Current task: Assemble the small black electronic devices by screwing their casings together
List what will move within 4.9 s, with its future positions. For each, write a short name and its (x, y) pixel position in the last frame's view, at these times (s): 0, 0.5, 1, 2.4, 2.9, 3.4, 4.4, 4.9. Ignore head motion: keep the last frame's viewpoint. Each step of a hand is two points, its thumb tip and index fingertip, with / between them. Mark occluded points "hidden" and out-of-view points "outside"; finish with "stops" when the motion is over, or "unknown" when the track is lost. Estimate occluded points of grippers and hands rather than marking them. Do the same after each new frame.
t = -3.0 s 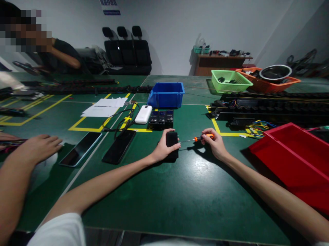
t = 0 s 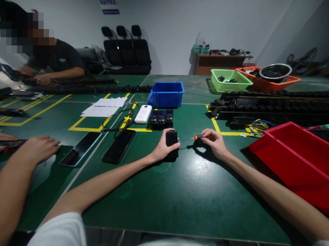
right hand: (202, 138)/(204, 138) (203, 134)/(201, 132) (203, 136)/(204, 132) (204, 136)/(205, 135) (204, 135)/(205, 135) (203, 136)/(204, 132) (203, 134)/(204, 135) (203, 135)/(206, 131)

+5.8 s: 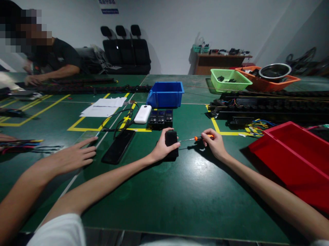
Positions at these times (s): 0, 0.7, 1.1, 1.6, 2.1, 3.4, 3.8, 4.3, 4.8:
orange-handled screwdriver: (199, 138) (200, 135) (199, 137) (200, 136) (200, 137) (204, 147) stops
small black electronic device: (171, 143) (172, 143) (171, 144) (172, 144) (172, 144) (158, 125) (144, 116) (149, 117) (150, 116)
left hand: (180, 144)/(173, 131) (180, 144)/(173, 131) (180, 144)/(173, 131) (180, 145)/(173, 131) (180, 145)/(173, 131) (165, 126)/(159, 115) (147, 111)/(144, 109) (155, 108)/(153, 109) (156, 110)/(152, 107)
right hand: (202, 134)/(203, 136) (203, 136)/(207, 130) (202, 134)/(204, 134) (203, 135)/(206, 131) (203, 136)/(207, 133) (208, 135)/(208, 134) stops

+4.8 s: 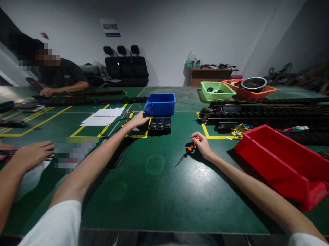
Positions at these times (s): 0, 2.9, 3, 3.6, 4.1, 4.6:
orange-handled screwdriver: (189, 149) (187, 150) (187, 150) (187, 150) (196, 140) (188, 149)
small black electronic device: (144, 123) (150, 126) stops

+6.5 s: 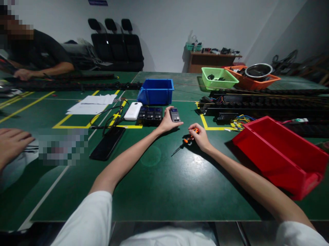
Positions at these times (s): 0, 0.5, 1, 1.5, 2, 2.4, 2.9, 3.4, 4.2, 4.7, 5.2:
small black device casing: (175, 116) (176, 117) (177, 119) (177, 118) (176, 118) (177, 118) (177, 118) (176, 116) (168, 137) stops
left hand: (182, 124)/(173, 107) (183, 126)/(176, 107) (184, 127)/(177, 110) (183, 127)/(177, 109) (183, 127)/(177, 109) (184, 126)/(177, 114) (185, 125)/(178, 115) (186, 125)/(179, 110) (175, 147)/(173, 128) (179, 126)/(179, 111) (179, 126)/(179, 111)

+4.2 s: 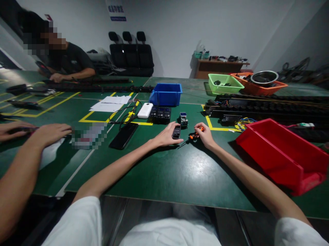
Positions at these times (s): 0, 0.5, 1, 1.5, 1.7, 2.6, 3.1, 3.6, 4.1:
orange-handled screwdriver: (191, 137) (191, 137) (191, 137) (191, 138) (191, 139) (201, 140) (201, 140) (197, 143) (194, 145)
circuit board module with display: (184, 120) (183, 118) (184, 118) (185, 117) (185, 117) (187, 133) (182, 135) (181, 132) (182, 132)
left hand: (182, 141)/(181, 125) (186, 124)/(187, 111) (186, 125)/(187, 111) (186, 124)/(187, 110) (187, 122)/(187, 110) (188, 143)/(194, 126) (183, 144)/(189, 128) (181, 144)/(183, 124) (181, 142)/(182, 125)
right hand: (195, 129)/(195, 128) (195, 129)/(195, 129) (194, 129)/(195, 128) (194, 129)/(194, 128) (193, 131)/(191, 128) (201, 129)/(200, 127) (200, 130)/(199, 127) (195, 132)/(193, 131) (193, 134)/(190, 134)

